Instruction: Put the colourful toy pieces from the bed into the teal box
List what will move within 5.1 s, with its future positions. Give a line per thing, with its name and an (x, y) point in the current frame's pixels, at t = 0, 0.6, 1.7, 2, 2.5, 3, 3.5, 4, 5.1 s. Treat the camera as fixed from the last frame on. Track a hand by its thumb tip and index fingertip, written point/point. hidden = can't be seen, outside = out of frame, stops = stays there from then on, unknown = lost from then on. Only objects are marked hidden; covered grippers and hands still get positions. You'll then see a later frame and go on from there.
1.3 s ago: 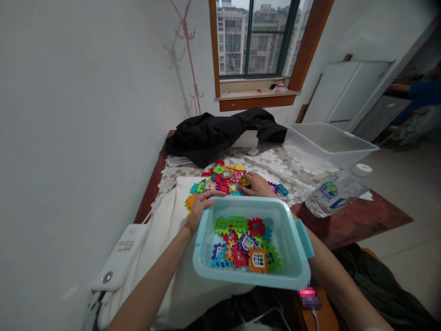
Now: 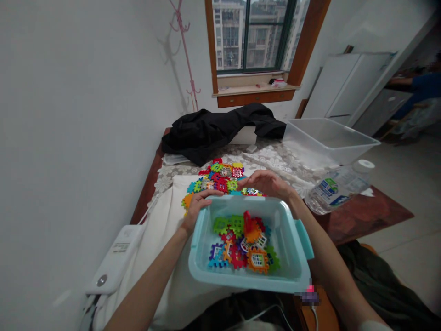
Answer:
right hand: (274, 184)/(250, 183) (238, 191)/(236, 185) (237, 199)/(230, 187) (238, 195)/(231, 188) (235, 197)/(228, 185) (235, 198)/(229, 187) (234, 197)/(231, 188) (234, 194)/(230, 188) unknown

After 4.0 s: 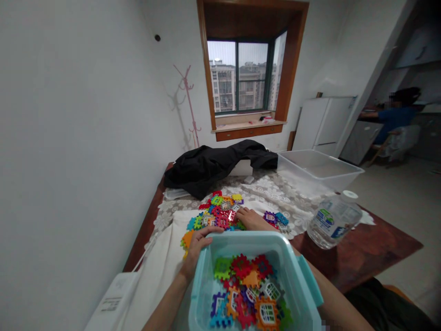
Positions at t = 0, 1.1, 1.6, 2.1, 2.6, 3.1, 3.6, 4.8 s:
bunch of green, blue and yellow toy pieces: (238, 224) hidden (237, 225) (235, 225) (236, 225) (237, 223) (241, 219) (264, 239)

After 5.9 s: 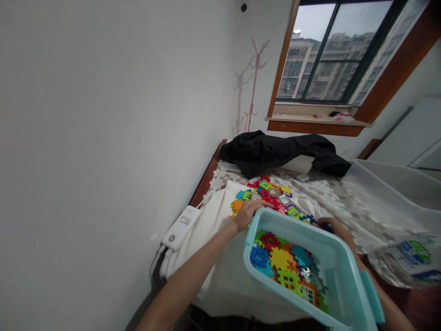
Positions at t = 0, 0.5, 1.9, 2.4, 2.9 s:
bunch of purple and blue toy pieces: (324, 226) (327, 218) (293, 256) stops
left hand: (263, 206)/(270, 211) (170, 290)/(173, 282) (169, 269)/(169, 268) (160, 280)/(161, 273) (163, 271)/(162, 264)
right hand: (316, 228)/(317, 224) (328, 217)/(329, 215) unknown

